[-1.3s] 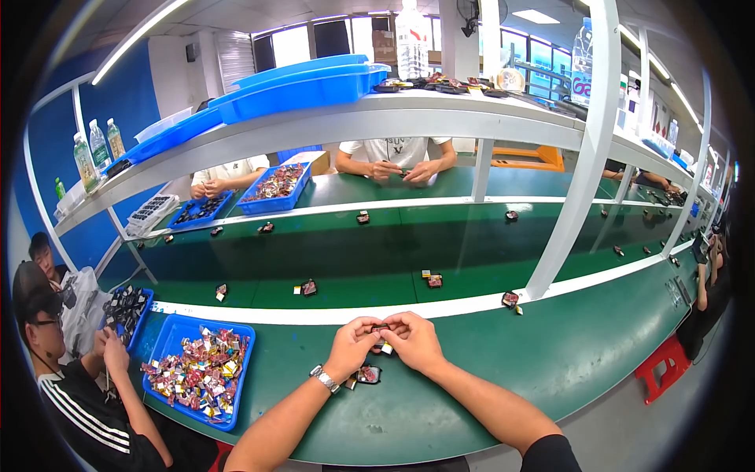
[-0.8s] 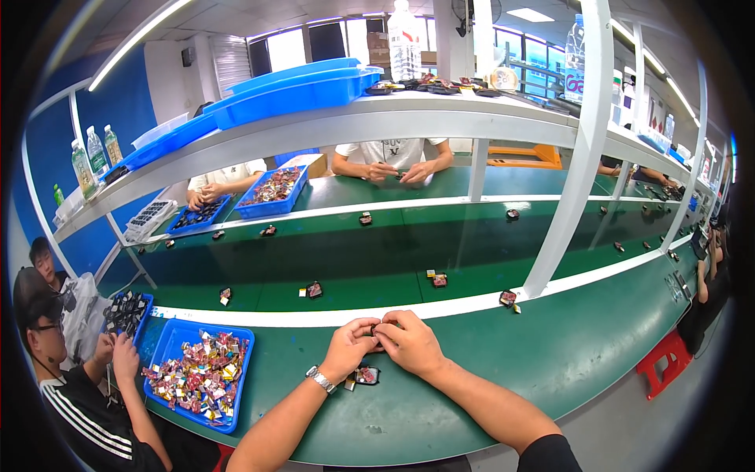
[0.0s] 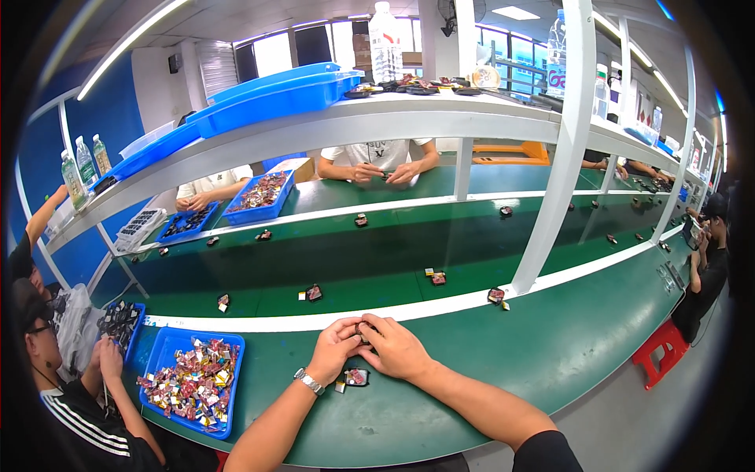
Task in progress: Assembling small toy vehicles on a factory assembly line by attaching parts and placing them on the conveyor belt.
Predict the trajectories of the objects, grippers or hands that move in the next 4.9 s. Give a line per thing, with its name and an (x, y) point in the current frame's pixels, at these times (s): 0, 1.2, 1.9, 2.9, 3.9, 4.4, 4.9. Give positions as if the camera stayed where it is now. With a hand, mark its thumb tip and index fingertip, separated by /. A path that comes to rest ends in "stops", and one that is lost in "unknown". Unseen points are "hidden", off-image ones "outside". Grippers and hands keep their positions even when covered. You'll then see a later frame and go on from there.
small black toy vehicle body with red circuit board and battery: (362, 335) (467, 358) (367, 349) (363, 329) stops
left hand: (359, 336)/(363, 320) (281, 352)/(283, 344) (359, 332)/(374, 330) (358, 335)/(363, 318) stops
right hand: (367, 347)/(364, 330) (466, 370)/(476, 348) (381, 359)/(367, 326) (369, 334)/(370, 330) (365, 339)/(363, 333) stops

